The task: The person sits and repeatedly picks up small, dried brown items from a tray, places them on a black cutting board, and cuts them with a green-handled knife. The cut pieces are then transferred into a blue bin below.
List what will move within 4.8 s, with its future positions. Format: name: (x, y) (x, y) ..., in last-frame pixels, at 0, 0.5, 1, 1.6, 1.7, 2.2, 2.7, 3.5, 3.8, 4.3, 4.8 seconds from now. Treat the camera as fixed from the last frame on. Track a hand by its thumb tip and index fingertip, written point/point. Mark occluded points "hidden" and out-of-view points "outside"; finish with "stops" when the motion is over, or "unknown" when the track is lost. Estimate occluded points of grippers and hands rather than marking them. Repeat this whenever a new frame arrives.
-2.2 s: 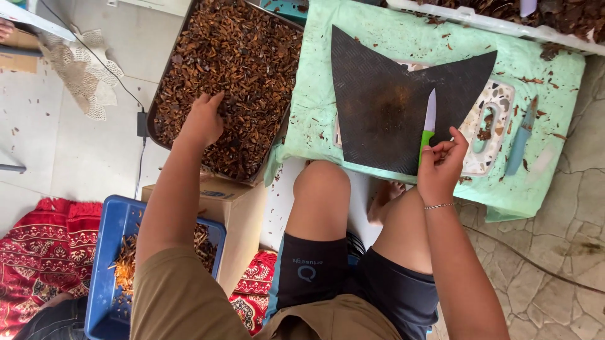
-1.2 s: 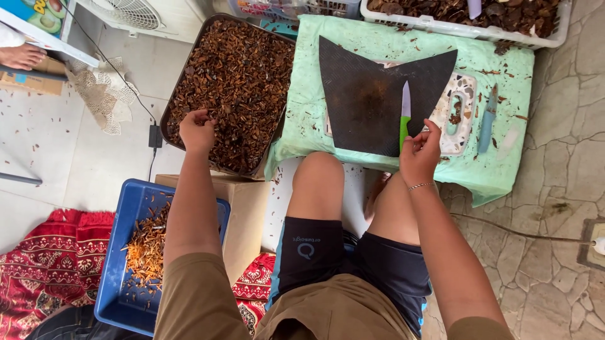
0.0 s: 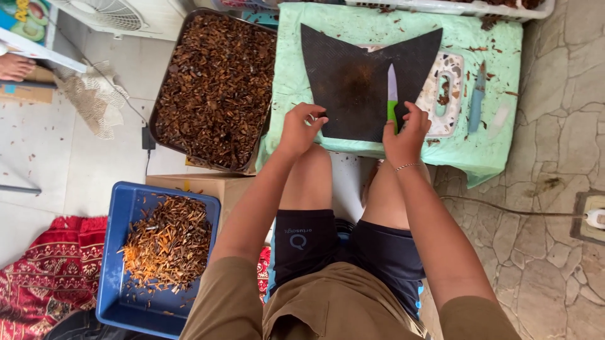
green-handled knife: (391, 100) (391, 102) (379, 111) (361, 118) (361, 116) (360, 116) (359, 115) (357, 114) (356, 112) (354, 111) (362, 109)
small dried brown piece: (321, 115) (349, 110) (347, 111) (348, 113) (348, 112) (350, 113) stops
left hand: (325, 119)/(322, 110) (351, 115)/(351, 106) (347, 115)/(348, 107) (347, 113)/(350, 109) stops
right hand: (391, 124)/(405, 106) (385, 128)/(393, 108) (380, 137)/(381, 112) (365, 138)/(364, 116) (365, 138)/(365, 116) (365, 139)/(364, 116) (364, 136)/(366, 114) (359, 138)/(362, 115) (358, 136)/(361, 112) (359, 137)/(360, 110) (366, 125)/(369, 104)

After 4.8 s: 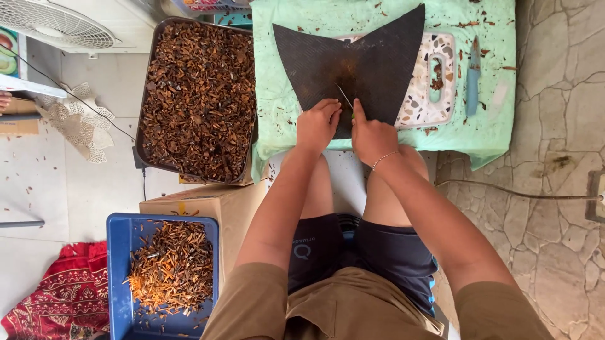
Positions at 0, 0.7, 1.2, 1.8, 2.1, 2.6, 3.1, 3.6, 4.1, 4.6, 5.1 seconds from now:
green-handled knife: (350, 105) (350, 113) (349, 111) (347, 110) (346, 109) (345, 105) (342, 101) (347, 114) (354, 117) (350, 115) (348, 115)
right hand: (356, 122)/(357, 99) (360, 136)/(353, 112) (360, 136)/(353, 110) (358, 137)/(351, 109) (354, 139)/(349, 109) (353, 136)/(349, 107) (351, 135)/(346, 103) (358, 147)/(350, 115) (366, 140)/(358, 121) (361, 141)/(354, 115) (359, 140)/(352, 115)

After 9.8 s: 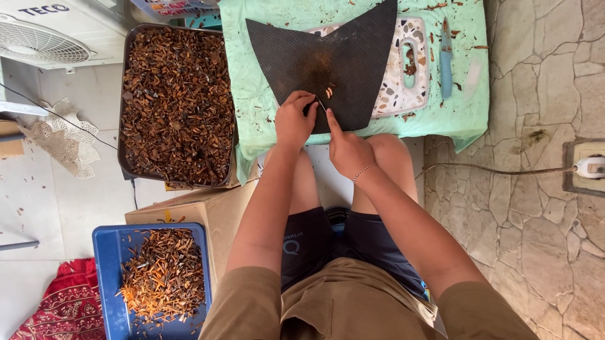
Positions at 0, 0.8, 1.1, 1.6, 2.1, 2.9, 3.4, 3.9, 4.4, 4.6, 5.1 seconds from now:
right hand: (336, 138)/(328, 110) (336, 137)/(329, 107) (335, 137)/(327, 106) (333, 135)/(327, 104) (333, 129)/(326, 101) (333, 130)/(327, 104) (334, 123)/(340, 126) (331, 125)/(336, 123) (332, 121)/(338, 121) stops

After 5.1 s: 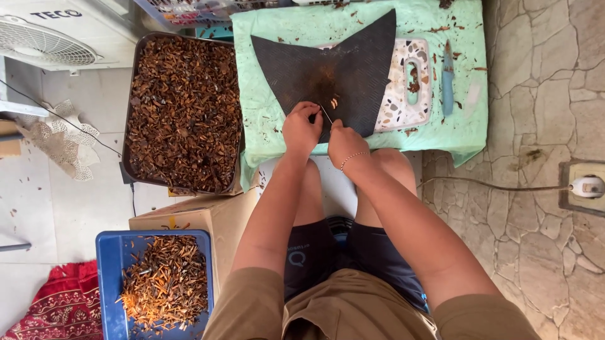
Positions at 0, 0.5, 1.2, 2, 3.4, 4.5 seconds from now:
small dried brown piece: (320, 110) (319, 109) (319, 110) (319, 107) (319, 108) (302, 109)
left hand: (320, 113)/(320, 110) (319, 111)/(319, 109) (319, 112)/(318, 110) (319, 111)/(316, 104) (321, 113)/(316, 110) (305, 112)/(297, 107)

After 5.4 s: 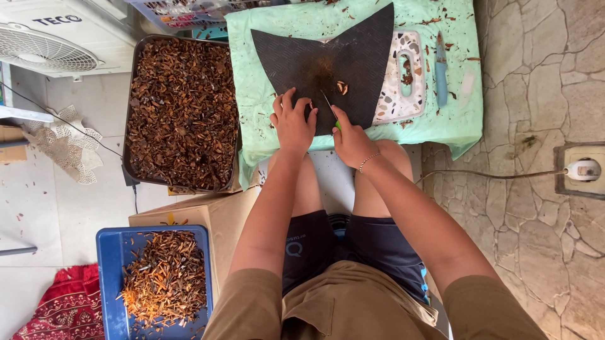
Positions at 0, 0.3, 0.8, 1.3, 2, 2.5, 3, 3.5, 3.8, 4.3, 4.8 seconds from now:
green-handled knife: (332, 110) (326, 111) (322, 113) (321, 113) (320, 109) (320, 107) (318, 105) (315, 108) (317, 109) (318, 108) (323, 113)
right hand: (339, 130)/(334, 108) (333, 134)/(328, 109) (332, 139)/(324, 113) (332, 140)/(324, 114) (335, 142)/(324, 111) (336, 130)/(325, 107) (335, 129)/(324, 106) (332, 142)/(320, 111) (333, 143)/(321, 111) (331, 144)/(322, 111) (340, 138)/(330, 115)

